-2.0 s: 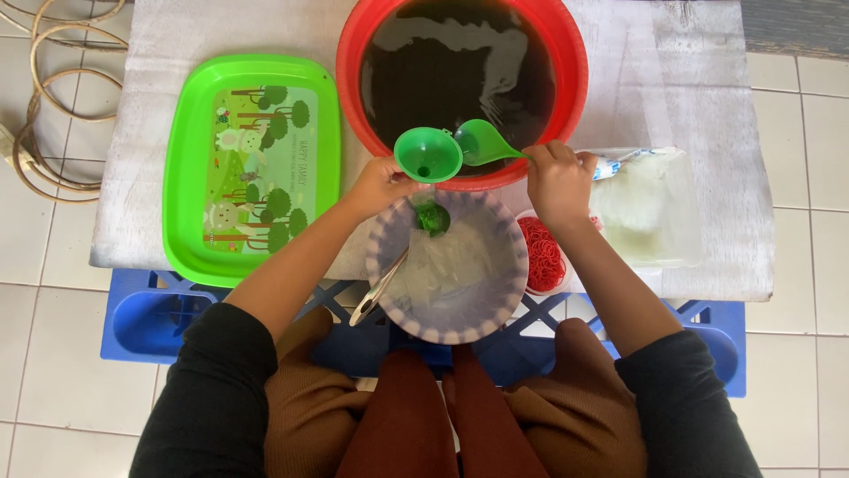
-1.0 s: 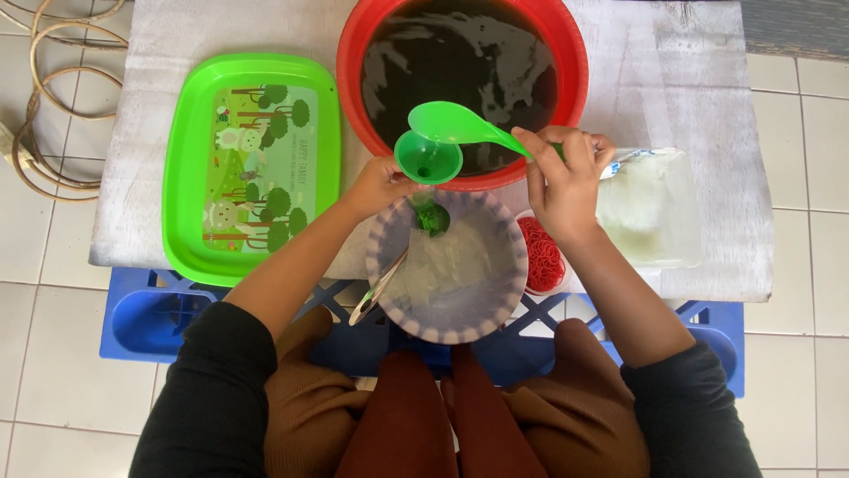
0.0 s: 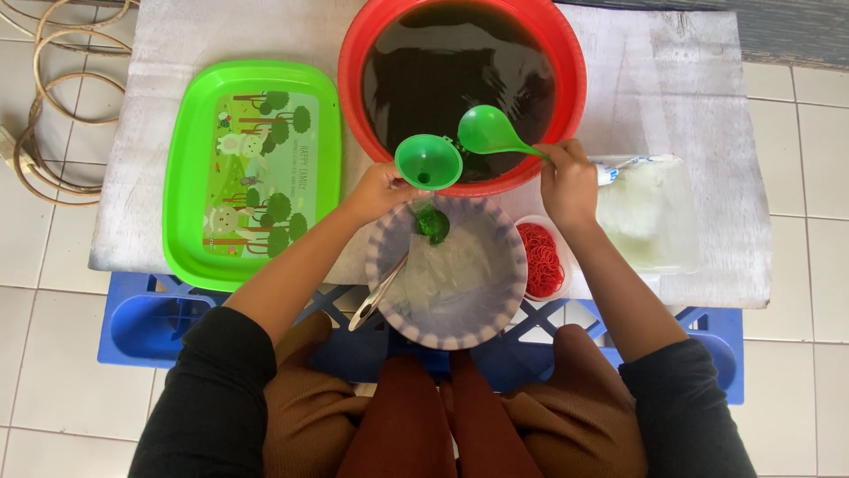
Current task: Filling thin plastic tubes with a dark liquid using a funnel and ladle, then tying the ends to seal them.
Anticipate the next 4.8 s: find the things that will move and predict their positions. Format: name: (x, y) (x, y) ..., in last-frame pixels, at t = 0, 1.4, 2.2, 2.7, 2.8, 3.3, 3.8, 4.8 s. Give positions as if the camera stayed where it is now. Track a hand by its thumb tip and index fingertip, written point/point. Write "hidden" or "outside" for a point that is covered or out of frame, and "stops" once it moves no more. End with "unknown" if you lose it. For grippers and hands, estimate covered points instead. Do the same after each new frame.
green plastic ladle: (495, 133) (496, 143) (480, 123) (480, 117) (492, 114) (492, 147) (483, 117) (503, 142)
right hand: (549, 160)/(537, 153) (545, 166)/(537, 159) (549, 151)/(535, 138) (546, 150)/(535, 136) (548, 151)/(538, 137) (539, 167)/(532, 162) (545, 151)/(532, 139) (553, 167)/(550, 160)

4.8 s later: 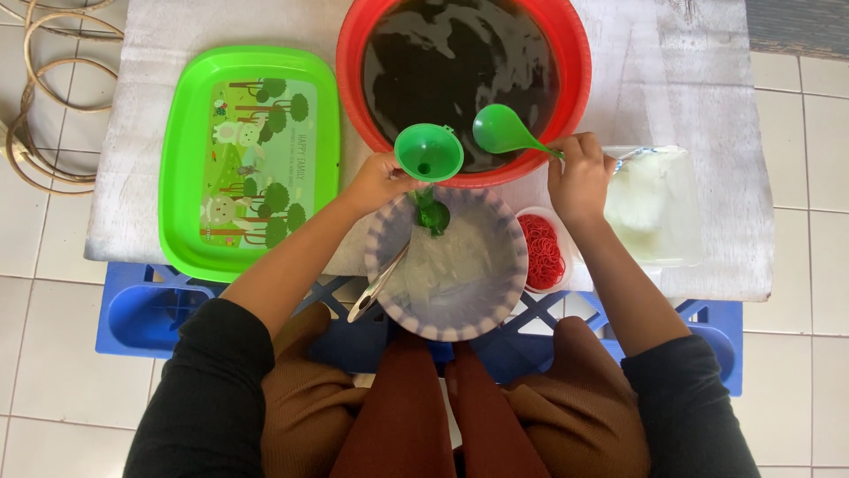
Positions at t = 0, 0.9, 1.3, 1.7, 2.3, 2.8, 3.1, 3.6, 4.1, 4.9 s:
green plastic ladle: (505, 131) (469, 121) (476, 113) (502, 133) (497, 109) (469, 125) (505, 89) (496, 145) (503, 106) (490, 107)
green plastic funnel: (428, 153) (429, 158) (429, 154) (429, 154) (430, 155) (437, 156) (435, 137) (440, 134) (437, 129) (445, 144)
left hand: (430, 182)/(434, 171) (432, 181)/(436, 172) (431, 181)/(435, 171) (432, 183)/(435, 172) (431, 181)/(435, 171) (443, 179)/(444, 167) (441, 174)/(441, 160) (444, 172)/(445, 157) (442, 168)/(436, 158) (454, 170)/(449, 161)
right hand: (556, 158)/(553, 151) (540, 147)/(531, 141) (545, 142)/(536, 137) (555, 157)/(548, 150) (559, 141)/(551, 132) (549, 147)/(539, 142) (572, 125)/(567, 121) (540, 158)/(536, 158) (565, 136)/(557, 127) (573, 130)/(562, 126)

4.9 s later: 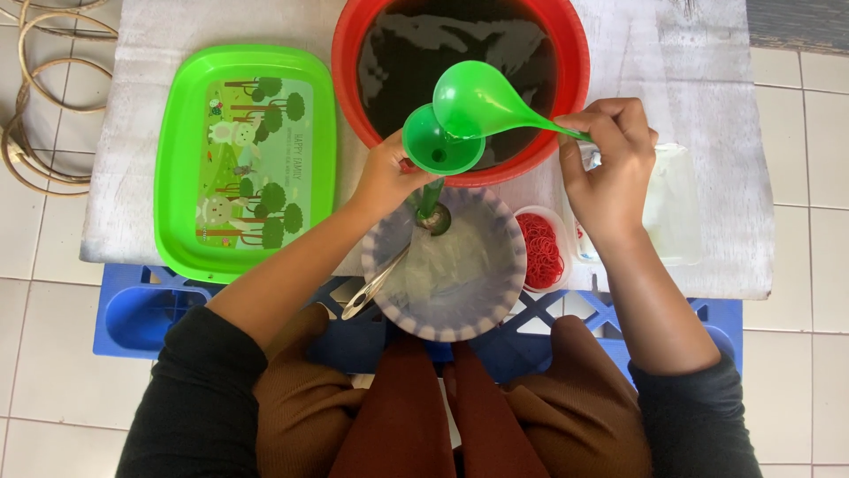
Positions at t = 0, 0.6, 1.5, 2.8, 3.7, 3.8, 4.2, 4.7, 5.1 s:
green plastic ladle: (487, 105) (504, 132) (503, 89) (491, 147) (473, 238) (468, 239) (459, 232) (470, 239) (470, 239)
green plastic funnel: (442, 142) (435, 138) (435, 138) (425, 133) (422, 134) (421, 134) (421, 135) (440, 153) (489, 189)
left hand: (451, 169)/(446, 160) (443, 168)/(438, 161) (444, 170)/(440, 161) (439, 168)/(431, 162) (435, 168)/(426, 160) (436, 167)/(426, 161) (433, 172)/(424, 164) (444, 175)/(437, 169) (438, 173)/(438, 169)
right hand: (570, 128)/(559, 124) (559, 154)/(554, 146) (577, 118)/(566, 109) (550, 150)/(536, 153) (531, 232)/(516, 226) (521, 239)/(506, 226) (512, 252)/(500, 242) (464, 189)/(455, 171) (523, 203)/(506, 199)

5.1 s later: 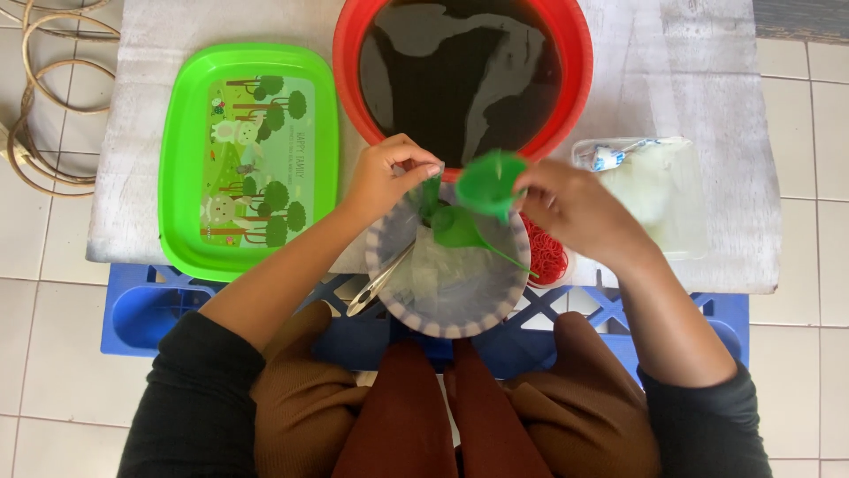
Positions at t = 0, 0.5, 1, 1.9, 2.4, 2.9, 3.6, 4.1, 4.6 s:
green plastic funnel: (491, 185) (448, 236) stops
thin plastic tube: (430, 194) (439, 202) (448, 204) (453, 169) (454, 174) (465, 199) (551, 233) (580, 231) (576, 234)
left hand: (439, 168)/(440, 165) (455, 183)/(452, 180) (459, 178)/(456, 160) (435, 137)/(453, 131) (437, 139)/(454, 133) (473, 179)/(477, 176) (563, 208)/(568, 213) (590, 211)/(593, 211) (587, 212)/(590, 212)
right hand: (525, 197)/(508, 193) (463, 231)/(457, 216) (454, 195)/(458, 189) (466, 138)/(467, 136) (466, 141)/(468, 139) (482, 180)/(482, 177) (558, 195)/(562, 183) (554, 236)/(549, 233) (556, 231)/(553, 228)

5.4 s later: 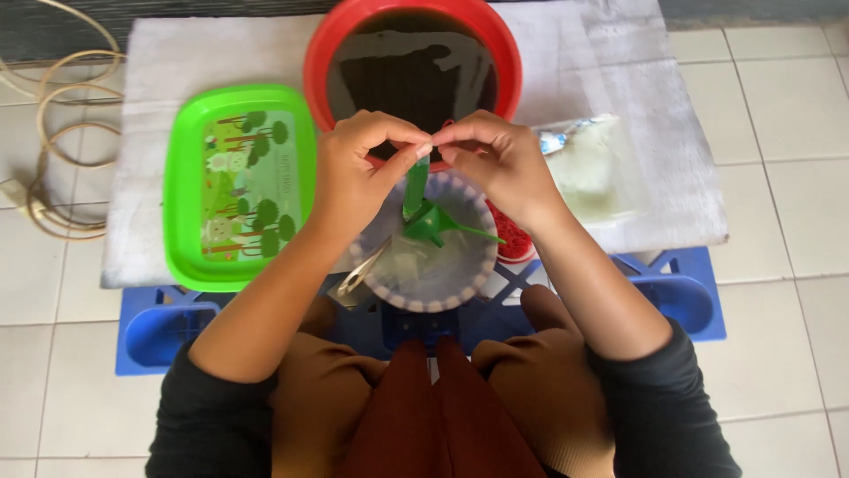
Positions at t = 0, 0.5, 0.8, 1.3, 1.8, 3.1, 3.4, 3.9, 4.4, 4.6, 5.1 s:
thin plastic tube: (417, 181) (372, 182) (388, 173) (406, 152) (412, 150) (408, 185) (414, 190) (418, 194) (411, 168) (416, 171) (427, 175)
red rubber band: (447, 127) (387, 115) hidden hidden hidden (422, 135) (430, 138) hidden hidden hidden hidden
left hand: (428, 143)/(428, 143) (380, 146)/(377, 140) (386, 137)/(387, 129) (379, 122)/(405, 116) (386, 98)/(408, 111) (417, 158)/(410, 151) (415, 160)/(411, 156) (414, 151)/(406, 147) (398, 100)/(392, 103) (405, 94)/(399, 95) (414, 103)/(410, 104)
right hand: (447, 151)/(437, 141) (375, 148)/(367, 134) (395, 147)/(396, 142) (417, 121)/(418, 121) (418, 108)/(420, 109) (418, 159)/(425, 153) (434, 165)/(432, 148) (414, 191)/(392, 218) (401, 212)/(421, 224) (429, 184)/(410, 206) (441, 161)/(401, 193)

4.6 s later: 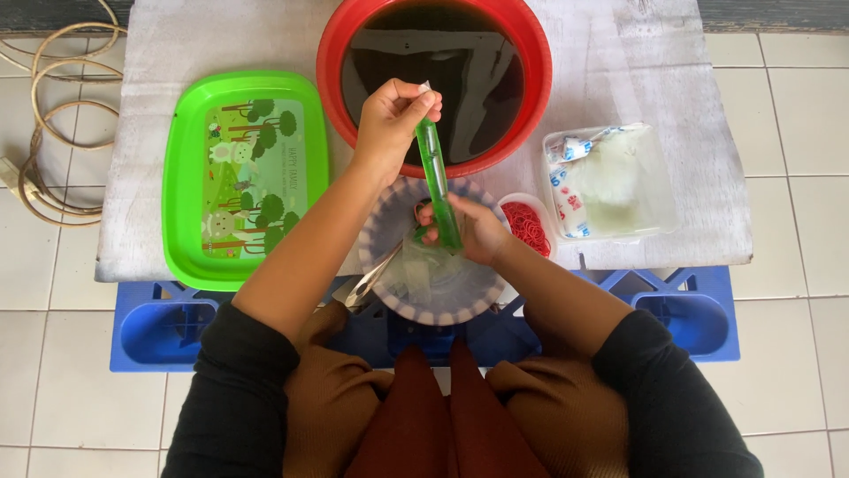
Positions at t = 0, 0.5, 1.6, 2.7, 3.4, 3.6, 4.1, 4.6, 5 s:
thin plastic tube: (436, 179) (445, 181) (443, 173) (452, 200) (469, 197) (468, 204) (463, 212) (456, 208) (458, 207)
left hand: (430, 96)/(424, 96) (435, 101)/(430, 101) (436, 98)/(435, 101) (462, 120)/(460, 115) (471, 133)/(470, 128) (465, 135)/(460, 132) (463, 143)/(466, 147) (456, 126)/(456, 138) (453, 144)/(457, 146)
right hand: (448, 193)/(427, 214) (462, 168)/(417, 199) (429, 186)/(445, 192) (477, 142)/(438, 166) (461, 144)/(456, 151) (458, 147)/(451, 154) (462, 147)/(454, 157) (448, 141)/(445, 150) (451, 144)/(446, 154)

